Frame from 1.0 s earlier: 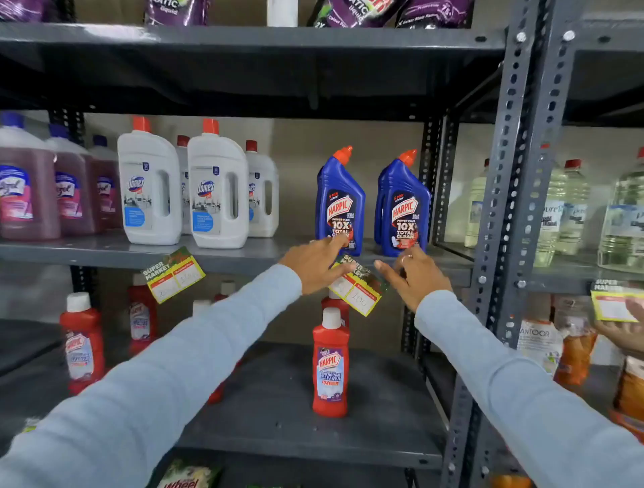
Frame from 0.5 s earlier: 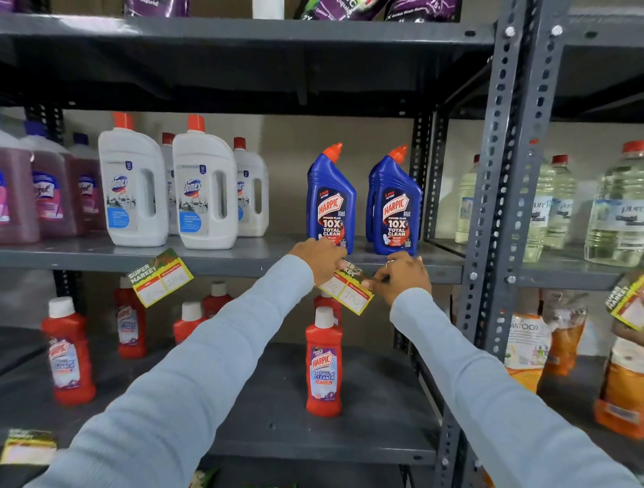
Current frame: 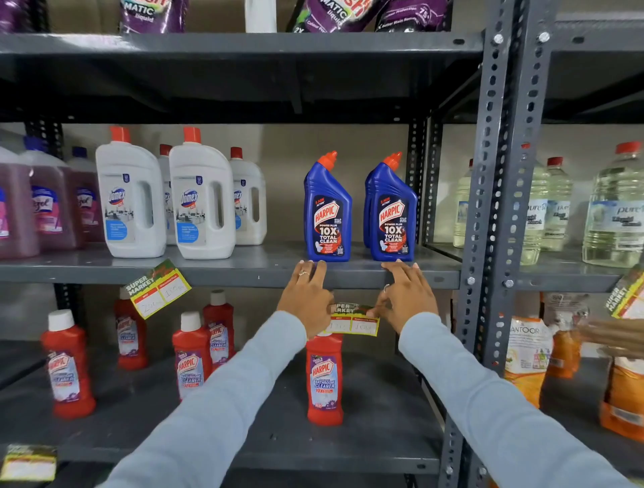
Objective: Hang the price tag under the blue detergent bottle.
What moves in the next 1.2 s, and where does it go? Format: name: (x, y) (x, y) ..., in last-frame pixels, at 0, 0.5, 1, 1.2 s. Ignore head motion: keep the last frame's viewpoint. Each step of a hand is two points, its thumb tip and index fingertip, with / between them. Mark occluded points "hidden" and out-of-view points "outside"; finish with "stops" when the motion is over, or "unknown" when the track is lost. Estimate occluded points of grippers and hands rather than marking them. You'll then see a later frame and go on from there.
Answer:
yellow supermarket price tag: (351, 320) (357, 293) stops
left hand: (335, 304)/(329, 298) (337, 276)/(334, 272) (338, 272)/(332, 270) (337, 273)/(321, 278)
right hand: (368, 310)/(373, 301) (368, 275)/(383, 278) (370, 274)/(386, 276) (373, 274)/(395, 274)

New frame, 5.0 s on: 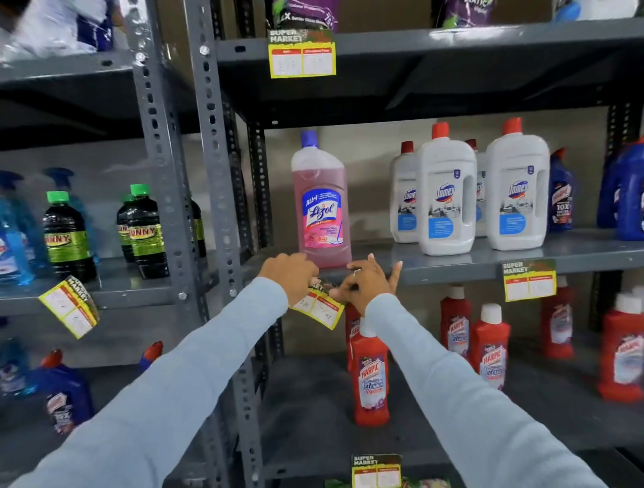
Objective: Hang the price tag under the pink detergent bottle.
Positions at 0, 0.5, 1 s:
yellow supermarket price tag: (320, 304) (330, 319) (325, 299)
left hand: (304, 278)/(310, 277) (305, 318)/(300, 321) (307, 281)/(302, 289)
right hand: (331, 290)/(335, 293) (335, 302)/(347, 302) (330, 276)/(349, 281)

